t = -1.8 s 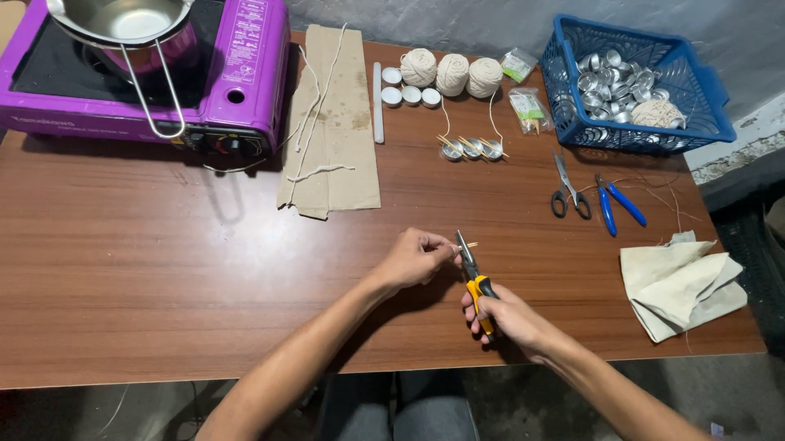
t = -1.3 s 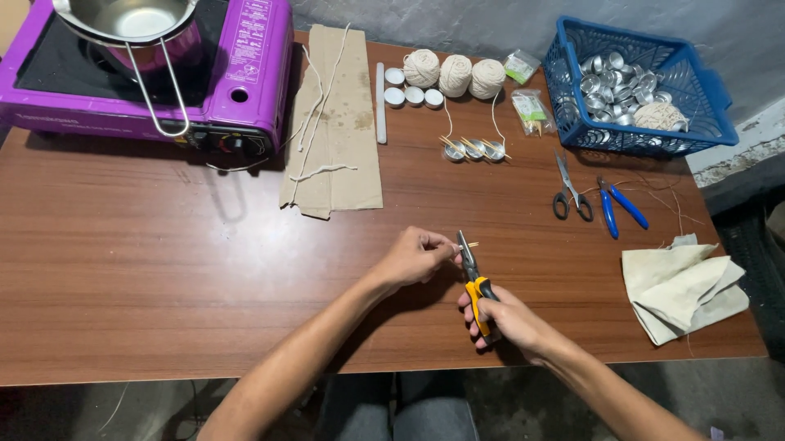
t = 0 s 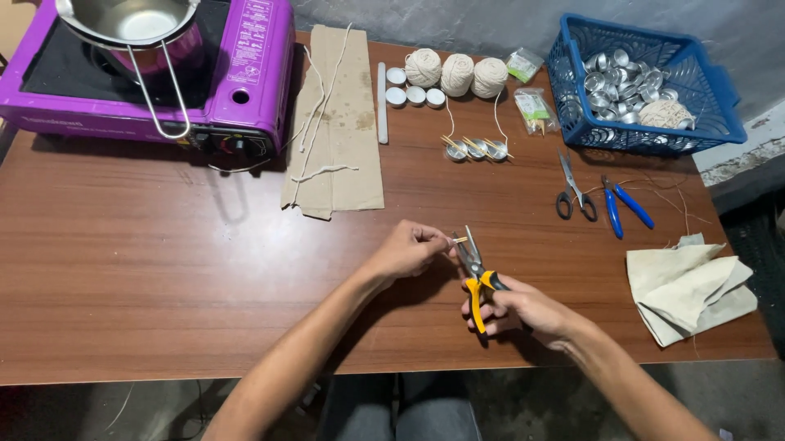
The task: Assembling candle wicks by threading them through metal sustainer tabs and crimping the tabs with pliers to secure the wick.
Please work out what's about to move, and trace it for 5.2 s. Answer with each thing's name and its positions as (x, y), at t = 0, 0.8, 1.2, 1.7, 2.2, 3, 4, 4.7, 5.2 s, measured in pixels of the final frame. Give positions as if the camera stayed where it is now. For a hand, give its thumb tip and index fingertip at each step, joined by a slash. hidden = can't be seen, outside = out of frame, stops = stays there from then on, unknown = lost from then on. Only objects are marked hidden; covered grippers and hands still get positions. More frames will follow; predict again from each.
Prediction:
yellow and black needle-nose pliers: (480, 277) (520, 243) (501, 251) (498, 252) (499, 254) (497, 254) (501, 253) (501, 255) (530, 234)
right hand: (493, 314)/(466, 290) (520, 271)/(519, 227) (514, 258)/(502, 233) (512, 260)/(497, 235) (513, 258)/(499, 236) (513, 257)/(500, 239) (516, 258)/(504, 236) (517, 258)/(504, 240) (532, 247)/(539, 220)

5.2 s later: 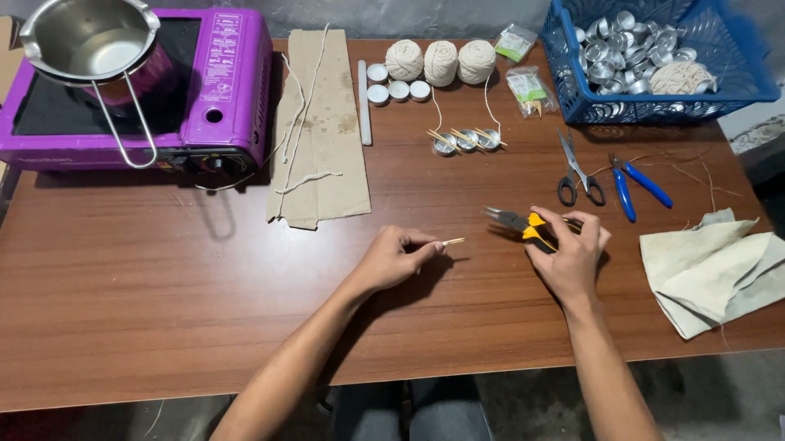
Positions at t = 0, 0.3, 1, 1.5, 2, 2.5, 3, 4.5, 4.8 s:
yellow and black needle-nose pliers: (531, 227) (539, 215) (533, 206) stops
toothpick pair with wick: (448, 244) (456, 246) (452, 246) (449, 245) (446, 243) (447, 237) (447, 229) (391, 196) (396, 197)
left hand: (437, 253)/(447, 248) (449, 257)/(458, 253) (447, 252)/(451, 249) (445, 251)/(450, 248) (441, 245)/(450, 242) (440, 241)/(445, 245) (438, 237)/(440, 250) (390, 203)/(397, 211) (395, 203)/(402, 213)
right hand: (535, 240)/(538, 211) (539, 226)/(548, 203) (475, 246)/(472, 231) (456, 244)/(454, 243) (452, 240)/(451, 241) (632, 71)/(637, 75) (604, 59)/(634, 81) (427, 191)/(422, 169) (429, 187)/(419, 174)

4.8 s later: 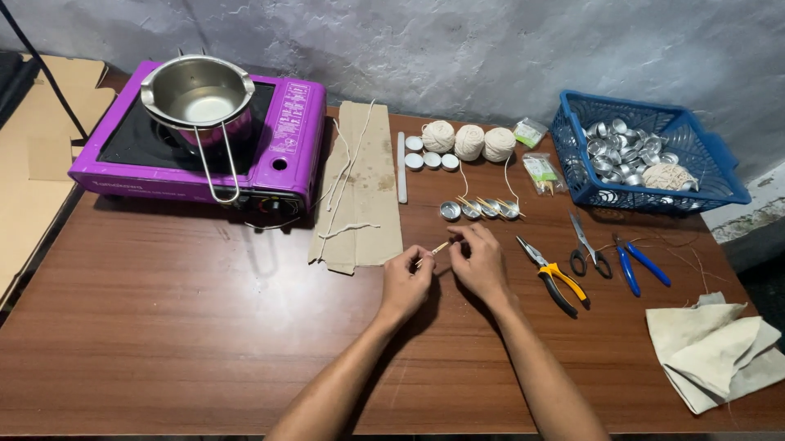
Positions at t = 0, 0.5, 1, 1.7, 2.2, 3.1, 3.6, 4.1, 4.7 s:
yellow and black needle-nose pliers: (548, 271) (548, 271) (548, 271) (548, 271) (548, 271) (548, 271) (551, 274) (597, 296) (597, 296)
toothpick pair with wick: (435, 250) (442, 260) (453, 232) (449, 206) stops
left hand: (428, 256)/(433, 266) (434, 264)/(436, 274) (423, 248)/(425, 258) (431, 253)/(433, 261) (430, 255)/(434, 262) (424, 279)/(433, 288) (401, 249)/(402, 242) (355, 226)/(351, 223) (356, 229)/(355, 223)
right hand: (456, 245)/(448, 232) (452, 260)/(447, 257) (469, 242)/(467, 241) (461, 219)/(462, 218) (461, 220)/(463, 218) (462, 284)/(461, 289) (548, 289)/(557, 268) (477, 270)/(474, 256) (445, 237)/(445, 224)

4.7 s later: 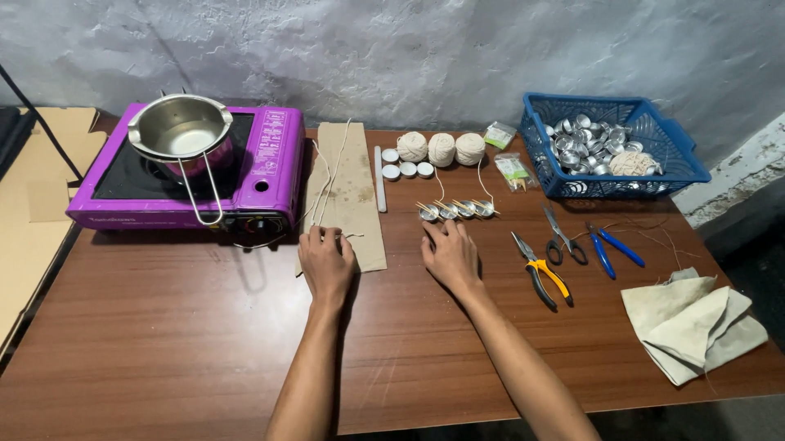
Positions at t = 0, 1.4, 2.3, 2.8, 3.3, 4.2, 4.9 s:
black-handled scissors: (562, 238) (566, 240) (549, 252) (448, 301) (446, 301) (469, 317) (478, 300)
length of waxed wick string: (339, 238) (348, 245) (406, 258) (421, 268) (426, 273) (454, 296) (422, 270)
left hand: (340, 241)/(338, 236) (351, 240)/(348, 238) (407, 259)/(413, 262) (424, 269)/(432, 274) (429, 274)/(435, 282) (456, 298)/(458, 304) (428, 272)/(426, 279)
right hand: (425, 240)/(425, 229) (583, 267)/(584, 260) (555, 279)/(550, 270) (439, 329)/(448, 319) (438, 326)/(450, 322) (457, 330)/(473, 360) (499, 294)/(466, 338)

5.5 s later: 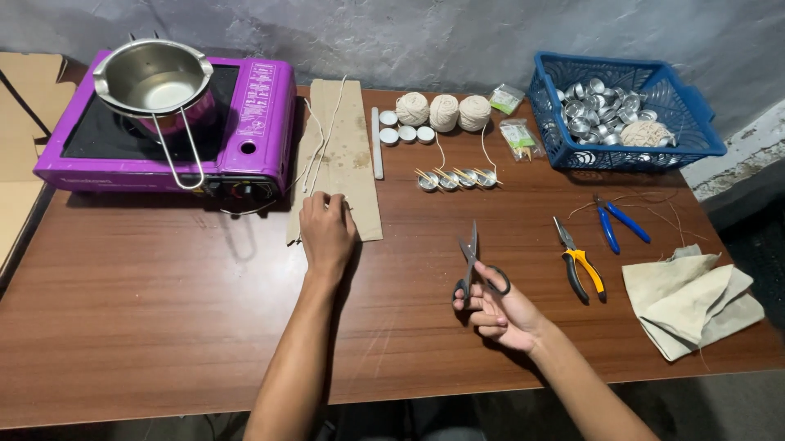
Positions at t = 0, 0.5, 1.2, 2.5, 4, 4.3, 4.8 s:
black-handled scissors: (473, 263) (481, 252) (583, 209) (568, 203) (574, 206) stops
length of waxed wick string: (373, 220) (336, 204) (339, 207) (329, 215) stops
left hand: (341, 207)/(342, 203) (353, 212)/(351, 201) (355, 214)/(354, 203) (353, 236)/(358, 240) stops
right hand: (478, 264)/(456, 295) (488, 253)/(464, 284) (585, 231)/(604, 228) (575, 206)/(577, 203) (529, 160)/(532, 161) (530, 165)/(533, 165) (527, 166)/(530, 167)

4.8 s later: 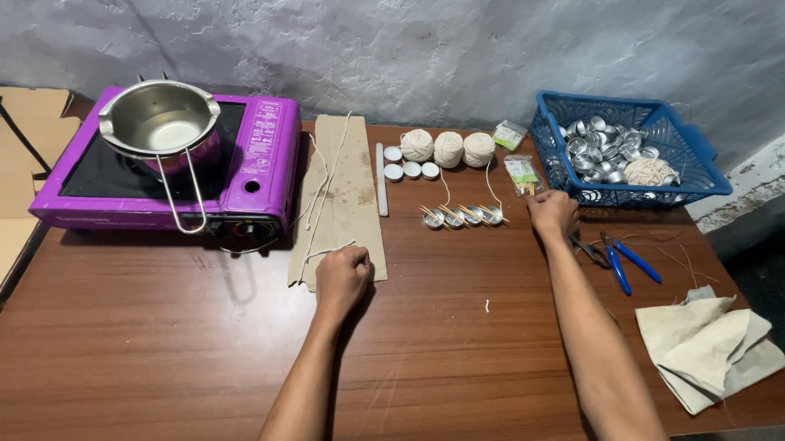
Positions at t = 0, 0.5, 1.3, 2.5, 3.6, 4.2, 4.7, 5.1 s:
pair of wooden toothpicks: (531, 190) (536, 191) (494, 256) (457, 289) stops
left hand: (356, 267)/(365, 275) (356, 266)/(366, 274) (376, 264)/(387, 241) (438, 295)/(445, 287) (438, 299)/(442, 293) (437, 293)/(440, 290) (438, 293)/(441, 288) (443, 298)/(447, 295)
right hand: (529, 199)/(532, 200) (539, 201)/(541, 200) (507, 266)/(508, 267) (473, 291)/(469, 289) (466, 292)/(461, 285) stops

